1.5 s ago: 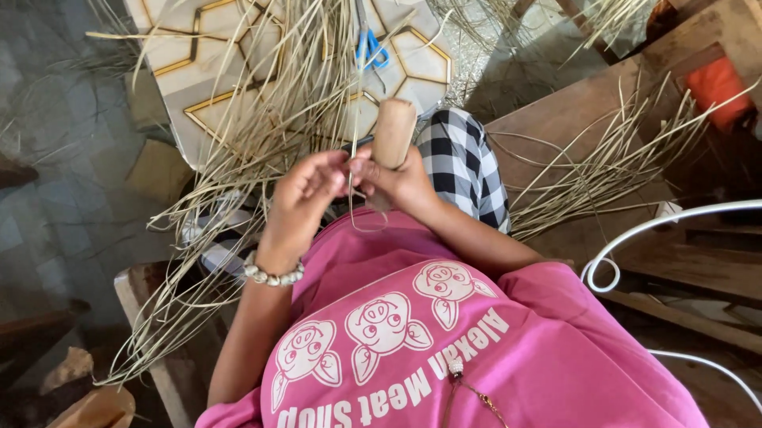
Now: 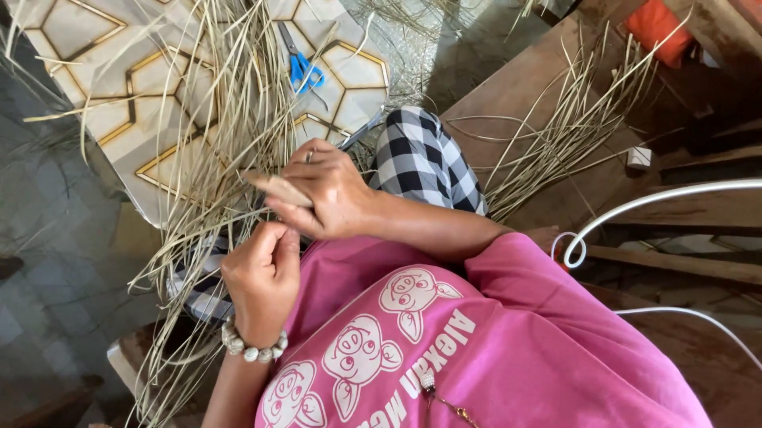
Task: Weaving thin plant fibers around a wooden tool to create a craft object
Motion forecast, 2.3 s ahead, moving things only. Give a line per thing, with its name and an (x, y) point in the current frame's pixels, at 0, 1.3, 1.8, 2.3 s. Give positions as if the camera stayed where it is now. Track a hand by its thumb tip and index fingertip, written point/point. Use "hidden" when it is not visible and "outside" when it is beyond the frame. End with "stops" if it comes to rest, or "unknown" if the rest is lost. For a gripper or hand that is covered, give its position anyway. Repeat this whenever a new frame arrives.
flat wooden tool: (281, 190) (284, 186) (312, 155) (367, 125)
thin plant fiber strand: (293, 222) (386, 125) (313, 206) (315, 186)
left hand: (288, 229)/(294, 242) (305, 217)/(308, 227) (307, 232)/(321, 235) (288, 237)/(299, 228)
right hand: (269, 200)/(254, 184) (286, 194)/(310, 194) (301, 168)/(321, 170) (341, 136)/(329, 138)

